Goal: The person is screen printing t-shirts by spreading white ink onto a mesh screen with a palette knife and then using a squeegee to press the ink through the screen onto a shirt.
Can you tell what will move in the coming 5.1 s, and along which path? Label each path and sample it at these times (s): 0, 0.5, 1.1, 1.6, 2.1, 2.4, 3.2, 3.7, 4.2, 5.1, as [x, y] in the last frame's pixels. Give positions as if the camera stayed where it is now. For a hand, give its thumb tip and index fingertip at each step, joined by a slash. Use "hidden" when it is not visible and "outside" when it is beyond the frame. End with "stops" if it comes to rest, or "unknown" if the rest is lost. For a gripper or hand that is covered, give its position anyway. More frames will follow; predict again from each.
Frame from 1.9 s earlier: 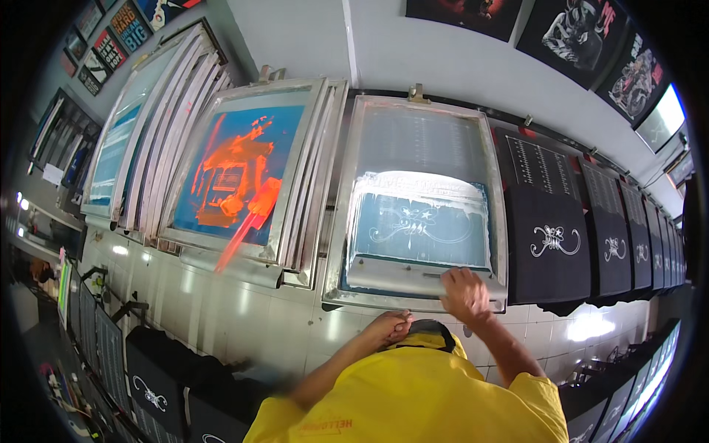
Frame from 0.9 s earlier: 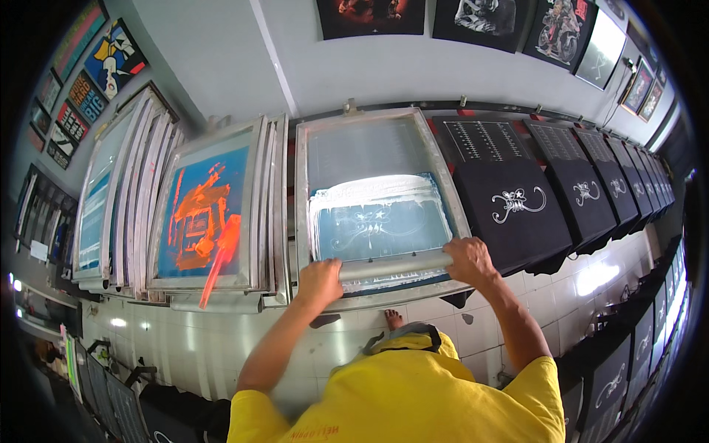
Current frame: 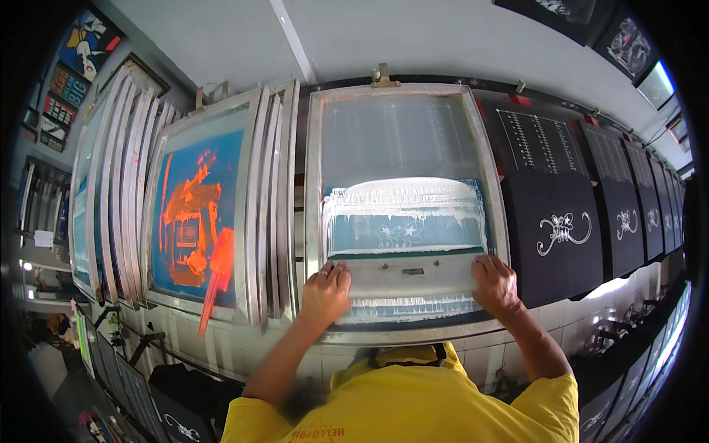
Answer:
metal squeegee with green blade: [410, 274] [402, 194] [416, 227] [411, 311] [410, 310] [406, 305] [411, 335] [356, 425] outside [228, 438]
aluminium screen frame with blue mesh and white ink: [401, 206] [401, 206] [401, 206] [401, 206] [401, 199] [397, 197] [381, 201] [172, 305] [167, 439] outside
left hand: [338, 280]/[343, 272] [329, 210]/[336, 202] [333, 242]/[340, 231] [348, 329]/[351, 318] [326, 309]/[309, 289] [313, 292]/[308, 290] [297, 365]/[295, 337] outside outside outside
right hand: [481, 277]/[478, 266] [472, 200]/[468, 190] [494, 228]/[491, 220] [468, 323]/[474, 312] [504, 292]/[510, 280] [505, 267]/[501, 265] [541, 232]/[535, 235] [484, 174]/[465, 166] [164, 329]/[169, 319] [172, 391]/[178, 389]

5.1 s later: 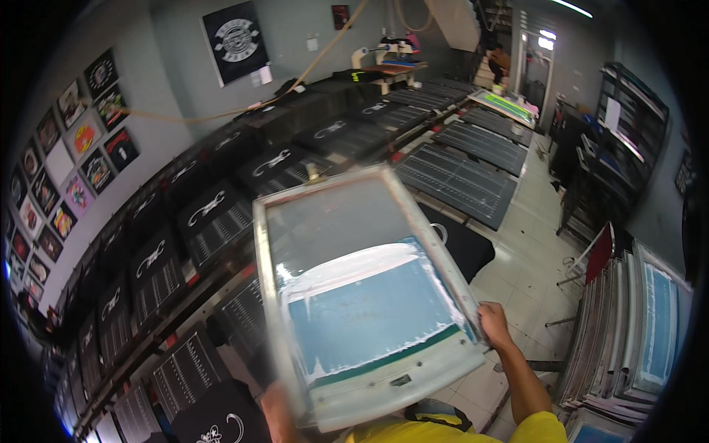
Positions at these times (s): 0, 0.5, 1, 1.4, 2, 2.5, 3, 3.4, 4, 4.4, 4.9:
metal squeegee with green blade: [397, 380] [435, 316] [485, 232] [512, 198] [528, 169] [522, 156] [519, 161] [529, 136] [529, 136] [529, 136] hidden
aluminium screen frame with blue mesh and white ink: [357, 282] [397, 237] [448, 181] [477, 165] [490, 148] [482, 144] [479, 148] [479, 138] stops
roll of tape: hidden [521, 132] [521, 132] [521, 132] [521, 132] [521, 132] [521, 132] [521, 132] [519, 134] [486, 116] hidden
left hand: [279, 385]/[289, 383] [321, 338]/[325, 339] [398, 257]/[398, 260] [452, 213]/[450, 219] [490, 186]/[488, 191] [495, 181]/[492, 186] [492, 187]/[490, 196] [512, 144]/[509, 140] [525, 140]/[519, 140] [484, 118]/[482, 118] [452, 110]/[448, 110]
right hand: [481, 310]/[477, 318] [482, 261]/[479, 268] [515, 205]/[513, 212] [528, 186]/[527, 193] [531, 160]/[531, 165] [516, 148]/[517, 152] [510, 150]/[508, 152] [531, 147]/[528, 148] [546, 151]/[544, 152] [551, 164]/[550, 166] [568, 183]/[569, 187]

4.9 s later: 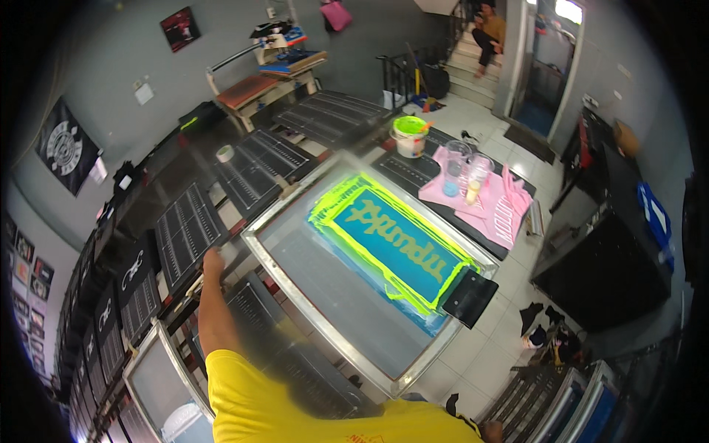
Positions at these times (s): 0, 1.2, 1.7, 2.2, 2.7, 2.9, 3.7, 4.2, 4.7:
left hand: [219, 256]/[219, 249] [505, 239]/[504, 236] [550, 194]/[551, 191] [537, 163]/[534, 164] [499, 187]/[498, 189] [496, 212]/[497, 214] [465, 146]/[463, 155] [471, 133]/[470, 146] [453, 159]/[456, 166]
right hand: [484, 426]/[482, 430] [531, 294]/[529, 297] [543, 253]/[543, 256] [547, 215]/[548, 218] [520, 159]/[520, 162] [515, 164]/[516, 167] [473, 127]/[474, 131] [457, 120]/[453, 122] [449, 124]/[445, 126]

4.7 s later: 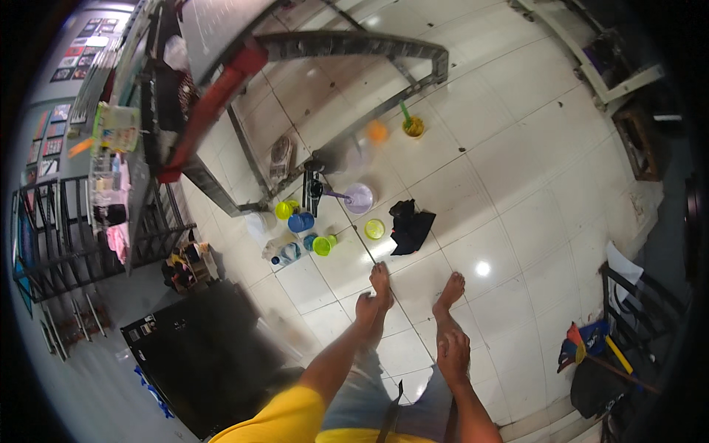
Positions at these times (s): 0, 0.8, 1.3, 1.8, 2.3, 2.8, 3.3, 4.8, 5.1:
white ink tub with purple spatula: [358, 198] [359, 197] [365, 199] [297, 325] [187, 396] [159, 360] [126, 301] [94, 143] [92, 122]
left hand: [379, 294]/[372, 292] [376, 209]/[359, 198] [385, 215]/[362, 200] [337, 330]/[311, 314] [220, 386]/[210, 376] [189, 349]/[175, 347] [152, 297]/[143, 298] [108, 145]/[106, 141] [105, 125]/[104, 120]
right hand: [443, 345]/[449, 335] [413, 293]/[416, 287] [421, 313]/[421, 308] [437, 328]/[440, 322] [453, 278]/[458, 280] [355, 267]/[360, 265] [252, 267]/[256, 266] unknown

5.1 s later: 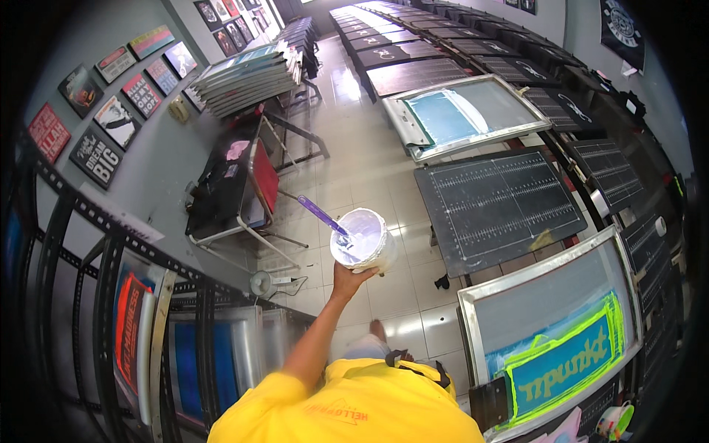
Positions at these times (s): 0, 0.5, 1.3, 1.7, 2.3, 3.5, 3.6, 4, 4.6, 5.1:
white ink tub with purple spatula: [361, 240] [379, 172] [401, 122] [399, 107] [292, 127] [242, 167] [241, 168] [237, 158] [291, 123] [331, 118]
small pink rag: [237, 150] [237, 150] [237, 150] [237, 150] [237, 150] [242, 123] [247, 114] [294, 93] [359, 124] [493, 147]
left hand: [376, 270]/[361, 246] [383, 199]/[372, 172] [399, 141]/[400, 124] [396, 128]/[392, 103] [298, 135]/[283, 128] [259, 159]/[239, 171] [257, 162]/[237, 171] [249, 163]/[234, 156] [292, 130]/[290, 116] [329, 134]/[330, 118]

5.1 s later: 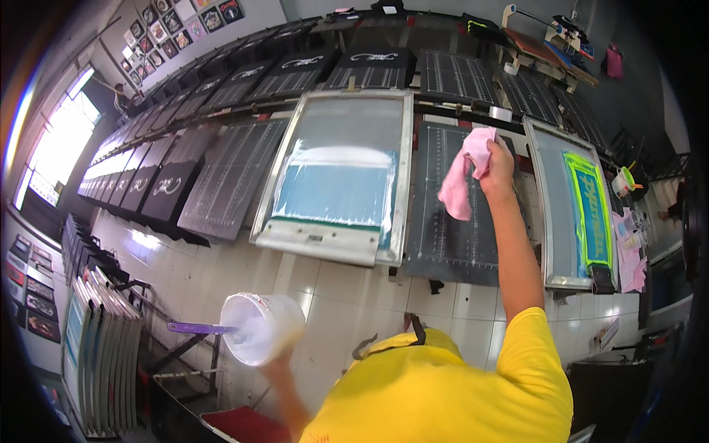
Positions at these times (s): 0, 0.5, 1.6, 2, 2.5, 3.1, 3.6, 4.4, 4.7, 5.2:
white ink tub with purple spatula: [260, 329] [306, 275] [315, 252] [298, 272] [304, 266] [351, 239] [461, 200] [471, 212] stops
small pink rag: [465, 172] [458, 195] [465, 222] [443, 218] [446, 223] [454, 216] stops
left hand: [291, 347]/[257, 329] [329, 295]/[296, 272] [333, 288]/[303, 262] [321, 298]/[289, 268] [326, 298]/[290, 267] [369, 279]/[338, 246] [464, 230]/[439, 197] [454, 253]/[439, 217] [347, 267]/[341, 245] [299, 255]/[302, 239]
right hand: [487, 142]/[485, 130] [464, 232]/[464, 226] [443, 225]/[447, 225] [429, 180]/[431, 178] [452, 183]/[458, 181] [477, 211]/[490, 202] [498, 236]/[504, 228] [504, 258]/[507, 251] stops

